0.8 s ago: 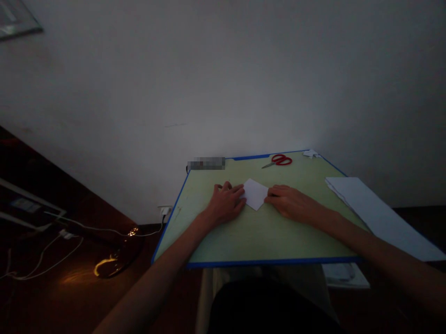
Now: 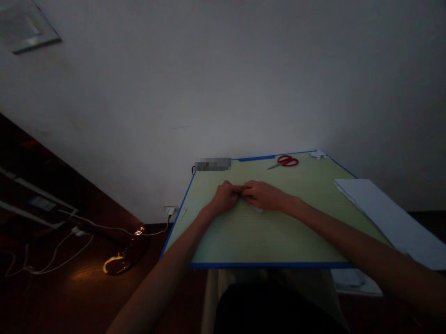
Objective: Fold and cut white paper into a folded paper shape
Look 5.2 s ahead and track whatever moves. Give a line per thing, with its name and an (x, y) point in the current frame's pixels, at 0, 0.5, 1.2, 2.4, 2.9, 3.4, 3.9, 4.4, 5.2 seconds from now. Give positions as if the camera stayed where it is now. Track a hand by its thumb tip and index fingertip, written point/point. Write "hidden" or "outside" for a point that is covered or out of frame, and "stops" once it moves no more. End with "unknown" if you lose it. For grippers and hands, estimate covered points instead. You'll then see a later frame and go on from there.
white folded paper: (259, 208) (252, 188) (260, 196) (256, 192) (260, 200) (256, 206) (251, 184) (257, 174) (255, 176)
left hand: (238, 195)/(247, 195) (238, 194)/(249, 192) (239, 195)/(249, 191) (252, 217)/(250, 197) (249, 213)/(252, 198) (241, 210)/(248, 200) (247, 186)/(250, 179) (250, 178)/(249, 179) (251, 178)/(244, 169)
right hand: (245, 199)/(243, 202) (251, 204)/(253, 210) (268, 216)/(268, 222) (257, 208)/(249, 198) (268, 243)/(264, 211) (270, 217)/(258, 206) (258, 190)/(256, 190) (261, 177)/(265, 153) (260, 177)/(258, 175)

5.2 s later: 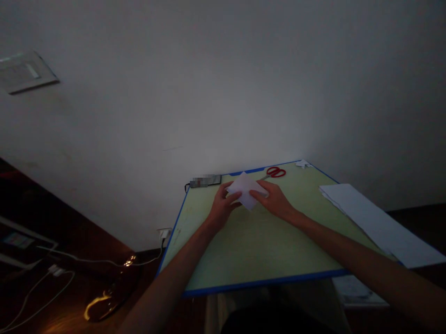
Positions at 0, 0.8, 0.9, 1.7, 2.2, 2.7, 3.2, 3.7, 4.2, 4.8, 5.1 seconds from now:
white folded paper: (246, 190) (245, 194) (245, 193) (245, 199) (246, 197) (247, 200) (248, 199) (246, 199) (247, 198) (244, 191) (246, 190)
left hand: (242, 193)/(235, 184) (242, 191)/(237, 193) (240, 190)/(236, 191) (243, 196)/(239, 191) (241, 201)/(241, 188) (246, 196)/(243, 191) (245, 194)/(244, 196) (241, 192)/(242, 193) (245, 194)/(244, 196) (245, 195)/(244, 187) (248, 197)/(246, 192)
right hand: (250, 191)/(249, 189) (251, 191)/(248, 186) (251, 191)/(248, 187) (252, 195)/(243, 187) (252, 194)/(243, 182) (249, 195)/(243, 182) (250, 196)/(244, 190) (254, 200)/(240, 189) (254, 198)/(240, 186) (249, 199)/(242, 186) (247, 200)/(243, 180)

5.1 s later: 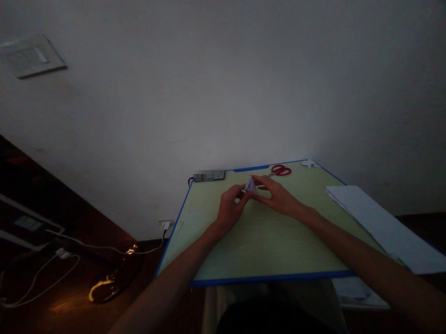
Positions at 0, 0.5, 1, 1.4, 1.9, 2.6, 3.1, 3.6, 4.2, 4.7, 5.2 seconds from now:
white folded paper: (252, 186) (253, 187) (251, 186) (249, 185) (250, 184) (248, 184) (248, 191) (249, 191) (247, 197) (250, 201) (250, 202)
left hand: (253, 193)/(251, 188) (255, 196)/(251, 187) (256, 196)/(248, 178) (254, 194)/(245, 178) (255, 193)/(245, 179) (253, 191)/(243, 175) (250, 188)/(246, 182) (249, 186)/(251, 181) (249, 185)/(250, 183) (252, 188)/(253, 184) (253, 188)/(253, 185)
right hand: (252, 196)/(249, 176) (253, 197)/(245, 180) (255, 196)/(245, 181) (255, 194)/(245, 183) (256, 192)/(246, 181) (255, 193)/(246, 183) (253, 196)/(245, 183) (253, 201)/(244, 181) (249, 212)/(246, 178) stops

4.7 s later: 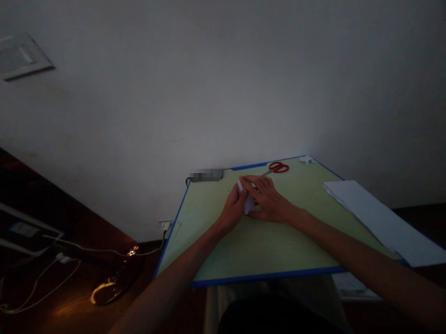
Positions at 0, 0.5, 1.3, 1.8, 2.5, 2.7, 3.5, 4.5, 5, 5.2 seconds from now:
white folded paper: (247, 199) (248, 200) (253, 189) (254, 180) (251, 183) (250, 184) stops
left hand: (249, 187)/(250, 183) (250, 187)/(250, 183) (254, 195)/(258, 187) (246, 189)/(250, 182) (244, 188)/(243, 182) (244, 187)/(243, 183) (245, 188)/(245, 184) stops
right hand: (247, 210)/(240, 179) (248, 211)/(239, 180) (250, 191)/(246, 186) (251, 187)/(251, 175) (253, 186)/(249, 181) (252, 188)/(247, 182) (252, 189)/(249, 175) (252, 190)/(246, 185) stops

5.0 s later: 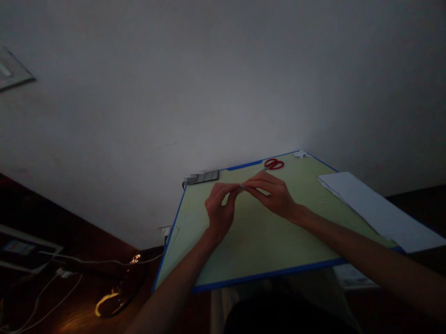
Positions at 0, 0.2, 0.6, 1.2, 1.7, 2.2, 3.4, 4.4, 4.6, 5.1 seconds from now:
white folded paper: (242, 186) (243, 186) (243, 191) (246, 194) (247, 194) (246, 194) (245, 198) (246, 198) (249, 191) (252, 176)
right hand: (247, 190)/(240, 187) (247, 190)/(242, 188) (247, 188)/(242, 184) (246, 186)/(238, 181) (246, 185)/(239, 180) (247, 186)/(241, 180) (250, 184)/(251, 185) (248, 193)/(240, 192) (250, 189)/(243, 187) (249, 186)/(249, 181)

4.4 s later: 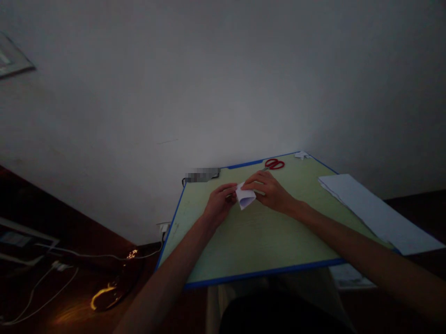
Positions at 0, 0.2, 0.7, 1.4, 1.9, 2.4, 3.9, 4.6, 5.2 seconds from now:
white folded paper: (245, 197) (248, 190) (252, 174) (251, 179) (251, 181) (248, 179) (248, 186) (247, 185) (244, 183)
left hand: (238, 188)/(236, 185) (237, 185)/(237, 182) (241, 186)/(240, 185) (244, 189)/(244, 180) stops
right hand: (248, 191)/(240, 190) (250, 188)/(243, 185) (248, 185)/(249, 180) (247, 188)/(247, 185) (248, 190)/(244, 185) (248, 186)/(244, 168) (248, 187)/(248, 184) stops

